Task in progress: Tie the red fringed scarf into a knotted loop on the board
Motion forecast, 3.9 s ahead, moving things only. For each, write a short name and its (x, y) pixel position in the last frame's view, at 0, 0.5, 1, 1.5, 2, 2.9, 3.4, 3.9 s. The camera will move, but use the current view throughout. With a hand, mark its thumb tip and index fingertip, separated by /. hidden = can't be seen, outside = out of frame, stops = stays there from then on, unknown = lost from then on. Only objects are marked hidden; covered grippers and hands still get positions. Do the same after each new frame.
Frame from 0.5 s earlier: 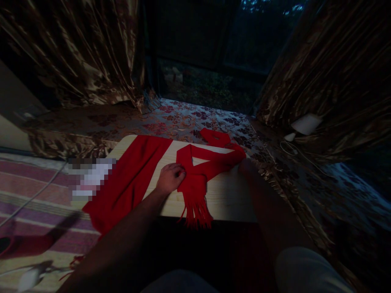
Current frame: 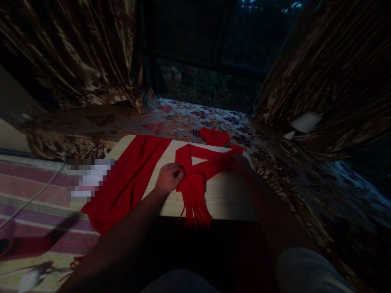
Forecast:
red fringed scarf: (197, 174) (196, 174) (195, 173) (193, 173) (194, 173) (198, 177) (186, 180) (187, 181)
left hand: (183, 172)/(184, 171) (183, 172)/(184, 171) (182, 171)/(183, 172) (181, 173)/(180, 174) (180, 172)/(180, 174) (179, 169)/(180, 169) (154, 158)/(161, 159) (166, 194)/(173, 181)
right hand: (231, 163)/(230, 156) (214, 175)/(212, 164) (210, 153)/(207, 153) (204, 174)/(193, 163) (215, 187)/(215, 175) (227, 155)/(223, 149) (189, 166)/(188, 165) (196, 181)/(200, 171)

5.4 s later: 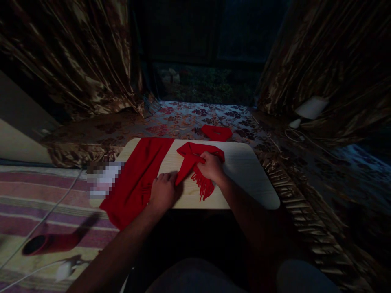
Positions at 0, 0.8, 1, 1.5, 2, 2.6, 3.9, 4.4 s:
red fringed scarf: (192, 165) (191, 171) (192, 173) (200, 175) stops
left hand: (177, 185)/(178, 174) (203, 193)/(211, 192) (221, 218)/(230, 224) (186, 188)/(195, 174) (188, 188)/(197, 171) (191, 180)/(196, 165) (194, 181)/(197, 170) (193, 180)/(196, 168)
right hand: (199, 163)/(199, 160) (195, 178)/(188, 166) (191, 182)/(186, 170) (202, 188)/(213, 195) (202, 184)/(204, 181) (199, 181)/(201, 179) unknown

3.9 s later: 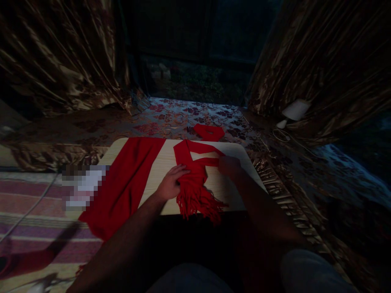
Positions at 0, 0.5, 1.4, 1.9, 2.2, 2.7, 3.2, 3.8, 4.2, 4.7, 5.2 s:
left hand: (187, 183)/(190, 172) (186, 183)/(190, 170) (183, 187)/(191, 170) (184, 183)/(190, 166) (165, 169)/(163, 158) (169, 165)/(166, 162) (180, 182)/(179, 180) (198, 191)/(203, 183) (194, 189)/(203, 181) (202, 218)/(206, 215) (192, 188)/(194, 172)

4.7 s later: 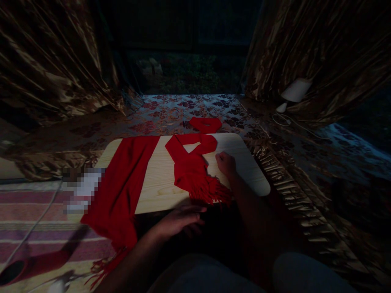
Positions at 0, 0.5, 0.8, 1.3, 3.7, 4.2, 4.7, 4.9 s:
red fringed scarf: (191, 167) (195, 167) (196, 167) (196, 168) (202, 165) (201, 165) stops
left hand: (199, 211)/(204, 207) (189, 182)/(190, 166) (188, 182)/(190, 167) (188, 183)/(190, 167) (182, 176)/(179, 165) (183, 178)/(180, 165) (186, 186)/(181, 164) (186, 187)/(182, 163)
right hand: (217, 155)/(218, 161) (210, 166)/(210, 168) (205, 191)/(205, 186) (209, 225)/(206, 221) unknown

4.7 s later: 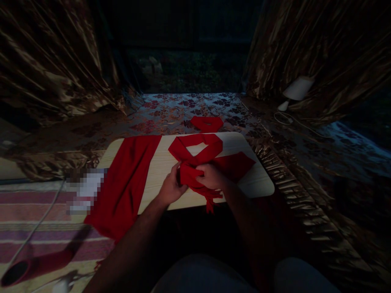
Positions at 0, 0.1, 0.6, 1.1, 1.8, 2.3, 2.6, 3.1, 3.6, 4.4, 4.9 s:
red fringed scarf: (202, 164) (201, 165) (200, 166) (199, 167) (199, 168) (199, 167) (199, 167) (203, 168) (202, 170) (197, 165) (193, 168)
right hand: (197, 178)/(194, 178) (197, 182)/(196, 182) (191, 175)/(193, 181) (207, 165)/(208, 162) (205, 159)/(204, 146) (197, 167)/(191, 159) (198, 162)/(196, 151) (198, 157)/(196, 146) (202, 159)/(202, 155) (201, 186)/(191, 173) (189, 181)/(187, 184)

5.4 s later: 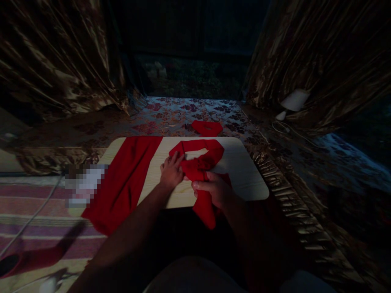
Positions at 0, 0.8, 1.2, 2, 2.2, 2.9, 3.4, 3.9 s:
red fringed scarf: (199, 168) (206, 173) (206, 170) (206, 179) (209, 180) (215, 180) (220, 167) (217, 174)
right hand: (192, 185)/(187, 180) (212, 165)/(216, 161) (199, 170)/(197, 165) (213, 169)/(218, 169) (227, 176)/(234, 171) (254, 181)/(249, 177) (307, 152)/(313, 146) (239, 186)/(234, 175)

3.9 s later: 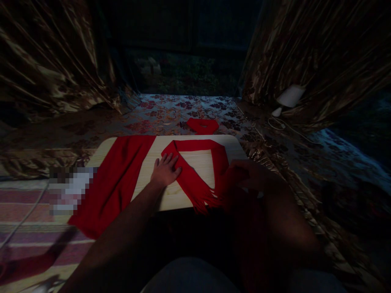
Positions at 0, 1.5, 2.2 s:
red fringed scarf: (211, 173) (192, 174) (192, 175)
left hand: (180, 167)/(177, 156) (180, 183)/(185, 183) (174, 186)/(177, 185)
right hand: (233, 186)/(228, 175) (203, 192)/(198, 179) (221, 205)/(217, 196)

